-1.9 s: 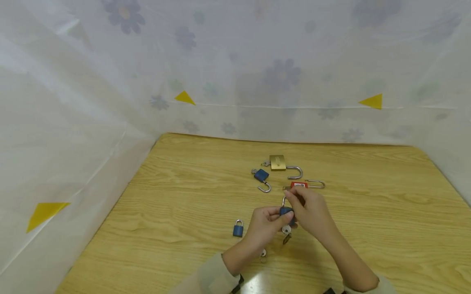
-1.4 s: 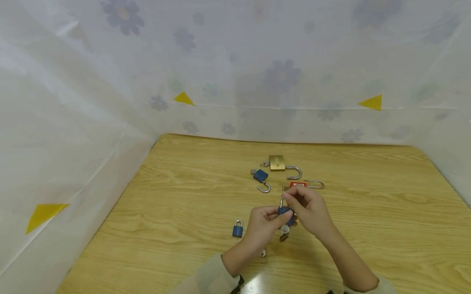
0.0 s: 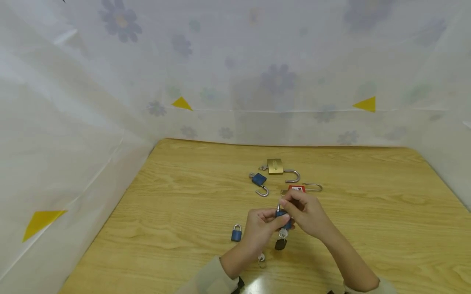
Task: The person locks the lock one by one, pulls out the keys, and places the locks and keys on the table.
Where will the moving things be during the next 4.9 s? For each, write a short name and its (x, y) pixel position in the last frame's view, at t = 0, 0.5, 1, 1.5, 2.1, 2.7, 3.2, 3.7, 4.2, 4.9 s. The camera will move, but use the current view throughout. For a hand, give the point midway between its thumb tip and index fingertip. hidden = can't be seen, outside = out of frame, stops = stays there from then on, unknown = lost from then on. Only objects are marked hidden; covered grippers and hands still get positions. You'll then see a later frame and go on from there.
medium blue padlock: (284, 218) (284, 220) (281, 220) (277, 209) (279, 209) (280, 208) (278, 207) (277, 206) (272, 204) (264, 206)
key with black tag: (282, 238) (281, 238) (278, 238) (279, 228) (275, 230) (276, 228) (275, 229) (275, 232) (288, 245) (289, 257)
left hand: (293, 215) (292, 217) (290, 217) (286, 204) (288, 204) (289, 205) (286, 203) (285, 200) (280, 199) (271, 199)
right hand: (282, 206) (282, 211) (281, 209) (295, 206) (281, 221) (282, 222) (279, 225) (278, 225) (287, 230) (299, 253)

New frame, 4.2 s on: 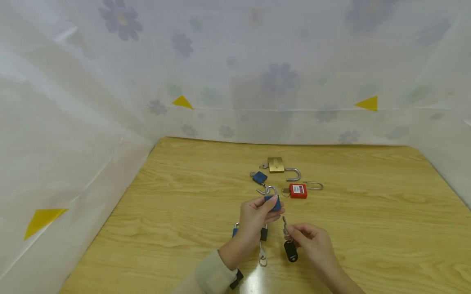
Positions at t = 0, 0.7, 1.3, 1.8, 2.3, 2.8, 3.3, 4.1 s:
medium blue padlock: (273, 203) (265, 204) (264, 206) (274, 212) (295, 226) (293, 231) stops
key with black tag: (289, 243) (290, 255) stops
left hand: (280, 197) (272, 198) (272, 201) (281, 209) (298, 223) (294, 229) (294, 231) (291, 229)
right hand: (288, 229) (300, 252) (302, 251) (302, 235) (300, 221) (299, 227) stops

